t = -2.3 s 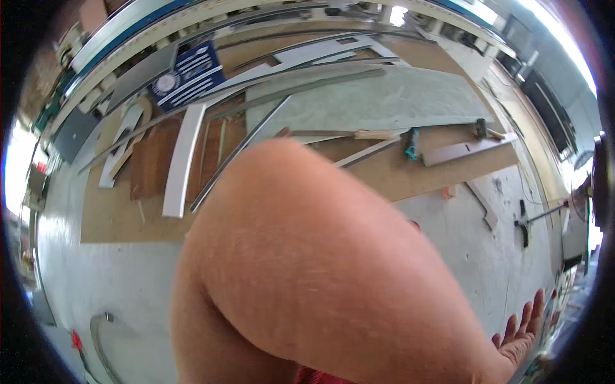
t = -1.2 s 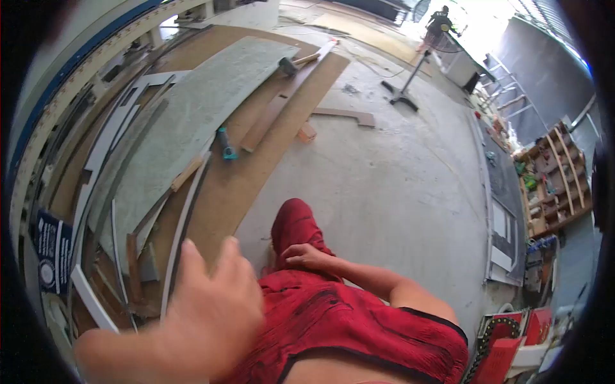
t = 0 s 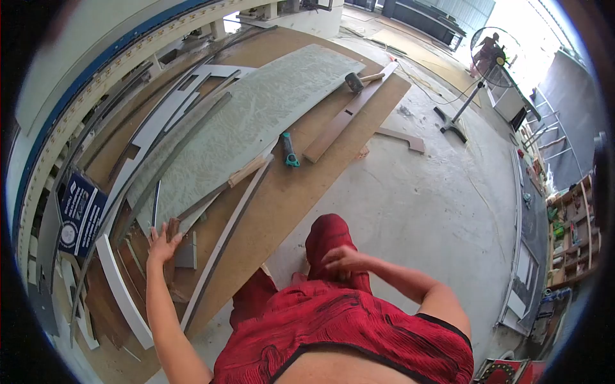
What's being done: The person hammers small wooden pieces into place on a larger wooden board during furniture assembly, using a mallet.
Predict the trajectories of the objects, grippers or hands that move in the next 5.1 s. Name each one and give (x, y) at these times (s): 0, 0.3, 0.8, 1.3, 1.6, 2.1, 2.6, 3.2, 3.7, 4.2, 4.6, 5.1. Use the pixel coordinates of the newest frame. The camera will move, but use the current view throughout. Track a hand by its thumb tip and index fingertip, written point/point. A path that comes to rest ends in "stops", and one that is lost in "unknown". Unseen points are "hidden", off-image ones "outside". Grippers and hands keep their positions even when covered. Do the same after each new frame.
rubber mallet with wooden handle: (360, 82) (360, 82) (359, 79) (356, 79) (354, 81) (291, 150) (296, 209) (300, 185) (291, 197) (297, 189) (289, 149) (262, 155)
long narrow white wooden strip: (226, 235) (226, 235) (226, 235) (226, 235) (226, 235) (226, 235) (226, 235) (213, 260) (216, 255) (218, 258) stops
left hand: (181, 236)/(163, 222) (181, 239)/(162, 223) (180, 242)/(161, 224) (181, 241)/(161, 224) (180, 241)/(161, 222) (295, 200)/(270, 176) (289, 235)/(277, 202) (237, 231)/(225, 220) (232, 234)/(225, 227) (237, 237)/(229, 231) stops
right hand: (327, 261)/(324, 258) (351, 142)/(352, 138) (349, 91)/(364, 79) (350, 88)/(358, 78) (343, 99)/(356, 85) (287, 187)/(301, 154) (330, 213)/(320, 192) (316, 216)/(314, 214) (308, 221)/(305, 208) (309, 215)/(306, 202) (300, 168)/(298, 154) (273, 168)/(270, 157)

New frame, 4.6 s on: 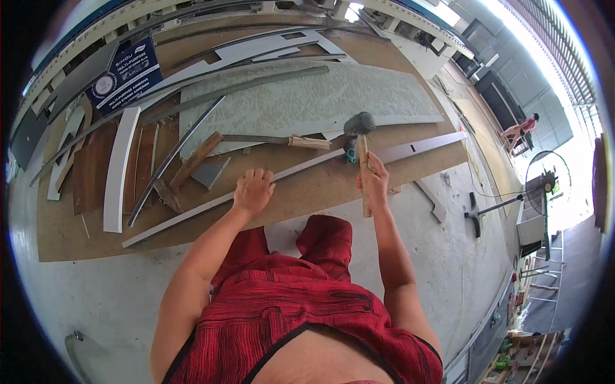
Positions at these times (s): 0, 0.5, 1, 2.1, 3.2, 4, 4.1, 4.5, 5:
rubber mallet with wooden handle: (361, 144) (333, 133) (331, 131) (301, 132) (293, 136) (292, 138) (292, 136) (293, 138) (254, 143)
metal hammer with brown handle: (191, 167) (191, 167) (191, 167) (191, 167) (182, 176) (187, 180) (191, 178) (195, 178) (195, 183)
left hand: (273, 187)/(268, 177) (273, 187)/(268, 178) (271, 158)/(271, 144) (257, 168)/(244, 146) (216, 155)/(209, 137) (227, 174)/(215, 146) (234, 175)/(221, 146) (235, 177)/(221, 153) (232, 172)/(217, 151)
right hand: (363, 164)/(367, 153) (338, 150)/(340, 140) (336, 149)/(339, 138) (314, 157)/(316, 144) (304, 162)/(306, 147) (302, 163)/(304, 149) (302, 163)/(305, 149) (302, 163)/(306, 148) (270, 168)/(270, 153)

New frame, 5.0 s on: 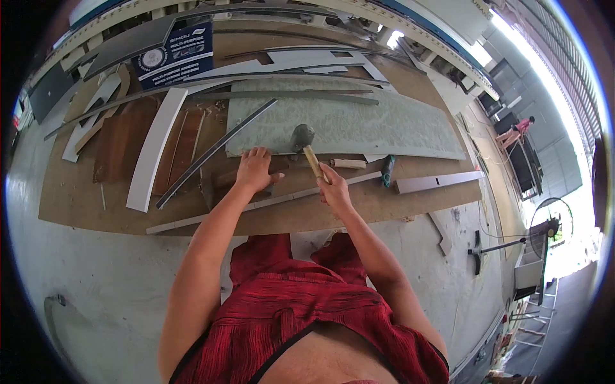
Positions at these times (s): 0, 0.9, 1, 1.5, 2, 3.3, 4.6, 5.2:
rubber mallet with wooden handle: (308, 152) (308, 152) (307, 151) (268, 143) (267, 150) (346, 156) (346, 159) (390, 140)
left hand: (280, 175)/(268, 152) (271, 176)/(251, 150) (262, 178)/(240, 151) (260, 181)/(235, 152) (258, 181)/(238, 153) (259, 178)/(245, 158) (213, 117)/(210, 111) (232, 154)/(231, 153)
right hand: (320, 179)/(321, 164) (318, 181)/(320, 164) (317, 178)/(319, 162) (284, 170)/(284, 154) (282, 175)/(283, 159) (351, 186)/(354, 172) (354, 187)/(354, 176) (382, 174)/(386, 168)

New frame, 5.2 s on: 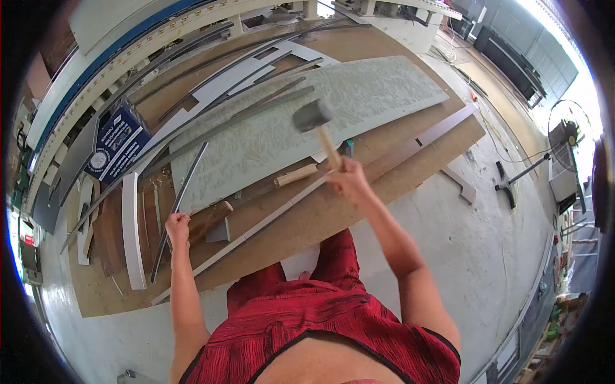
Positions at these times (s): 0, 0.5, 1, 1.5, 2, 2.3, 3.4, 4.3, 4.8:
rubber mallet with wooden handle: (321, 133) (366, 115) (365, 106) (373, 92) (389, 89) (398, 109) (389, 170) (236, 217) (237, 217)
large gray-green patterned board: (298, 125) (295, 129) (291, 128) (284, 122) (291, 137) (301, 157) (301, 185) (282, 184) (282, 184)
dark glossy edge strip: (177, 204) (177, 204) (177, 204) (177, 204) (177, 204) (177, 204) (177, 204) (177, 204) (161, 218)
long gray-green strip: (223, 127) (223, 127) (223, 127) (223, 127) (223, 127) (223, 127) (223, 127) (223, 127) (227, 168)
short thin brown strip: (274, 94) (274, 94) (274, 94) (274, 94) (274, 94) (274, 94) (274, 94) (274, 94) (301, 139)
left hand: (186, 216)/(185, 215) (184, 213)/(184, 212) (179, 203)/(179, 204) (163, 194)/(163, 196) (159, 225)/(159, 226) (184, 257)/(185, 257) (175, 266)/(173, 267) (177, 263)/(172, 262) (155, 237)/(152, 235)
right hand: (326, 177)/(330, 168) (358, 132)/(362, 131) (356, 120)/(360, 122) (361, 107)/(367, 109) (379, 111)/(383, 111) (386, 131)/(389, 127) (385, 200)/(390, 197) (257, 213)/(248, 196) (249, 172)/(230, 156)

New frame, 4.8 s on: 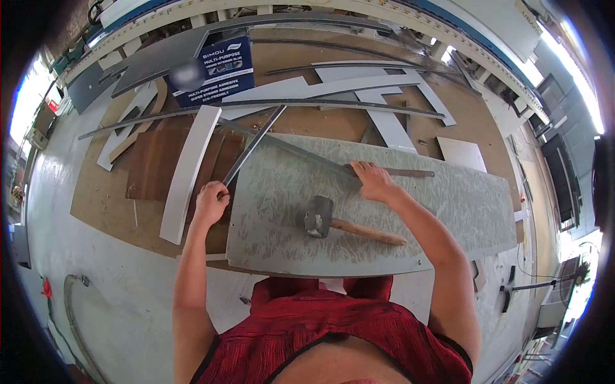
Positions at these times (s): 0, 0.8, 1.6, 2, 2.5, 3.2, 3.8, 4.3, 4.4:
rubber mallet with wooden handle: (338, 224) (338, 224) (339, 226) (338, 224) (334, 167) (274, 128) (272, 121) (270, 126) (270, 129)
dark glossy edge strip: (231, 175) (209, 152) stops
long gray-green strip: (322, 161) (330, 126) (326, 129) stops
short thin brown strip: (399, 172) (392, 131) (384, 120) stops
left hand: (225, 196)/(222, 192) (214, 164)/(212, 164) (256, 133)/(254, 132) (262, 134)/(259, 131) (264, 137)/(260, 134) (263, 138)/(258, 136) (262, 138)/(256, 134) (260, 136)/(251, 130) (259, 137)/(250, 130)
right hand: (365, 187)/(354, 162) (364, 134)/(357, 119) (352, 240)/(355, 222) (351, 236)/(354, 219) (340, 192)/(339, 182) (285, 146)/(286, 130) (283, 142)/(286, 125) (282, 144)/(283, 129) (282, 145)/(283, 130)

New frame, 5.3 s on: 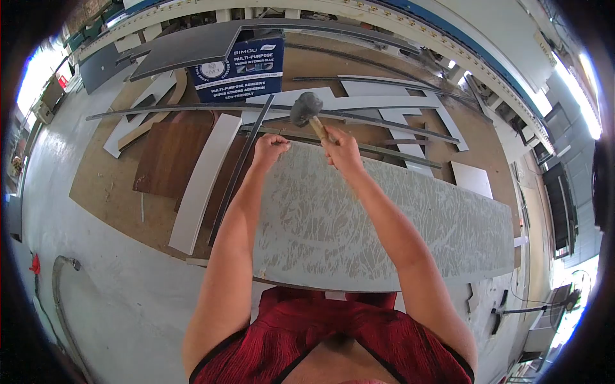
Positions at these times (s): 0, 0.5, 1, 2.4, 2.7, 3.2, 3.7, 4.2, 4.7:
rubber mallet with wooden handle: (315, 124) (305, 136) (306, 135) (336, 199) stops
left hand: (287, 147)/(284, 144) (287, 148)/(286, 144) (281, 147)/(277, 134) (278, 121)/(278, 122) (291, 123)/(292, 120) (277, 126)/(276, 120) (288, 137)/(282, 127) (287, 132)/(281, 123) (277, 114)/(275, 114)
right hand: (322, 144)/(323, 133) (317, 157)/(318, 143) (318, 156)/(319, 142) (350, 214)/(352, 197) stops

